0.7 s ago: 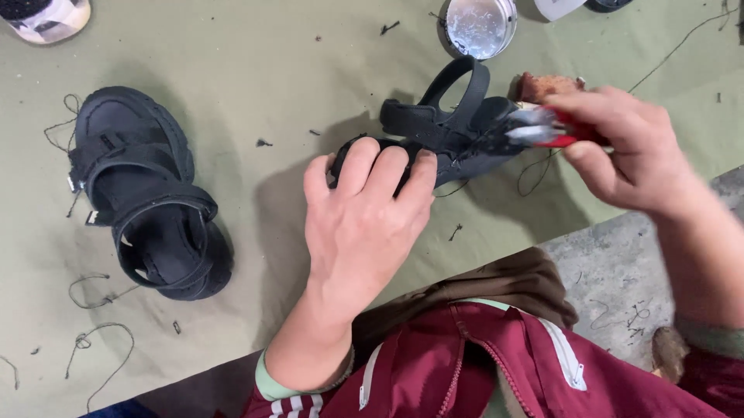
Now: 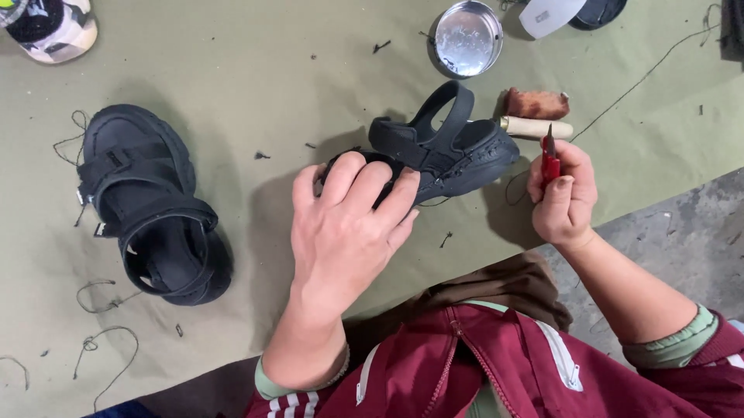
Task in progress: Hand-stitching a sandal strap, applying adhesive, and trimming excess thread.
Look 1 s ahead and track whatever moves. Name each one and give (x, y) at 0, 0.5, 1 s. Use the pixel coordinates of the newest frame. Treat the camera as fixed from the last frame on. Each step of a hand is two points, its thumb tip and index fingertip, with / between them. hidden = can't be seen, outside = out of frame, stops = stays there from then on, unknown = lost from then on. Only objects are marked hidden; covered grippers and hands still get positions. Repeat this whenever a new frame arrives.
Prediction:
left hand: (401, 194)/(406, 177) (404, 200)/(410, 180) (406, 216)/(411, 190)

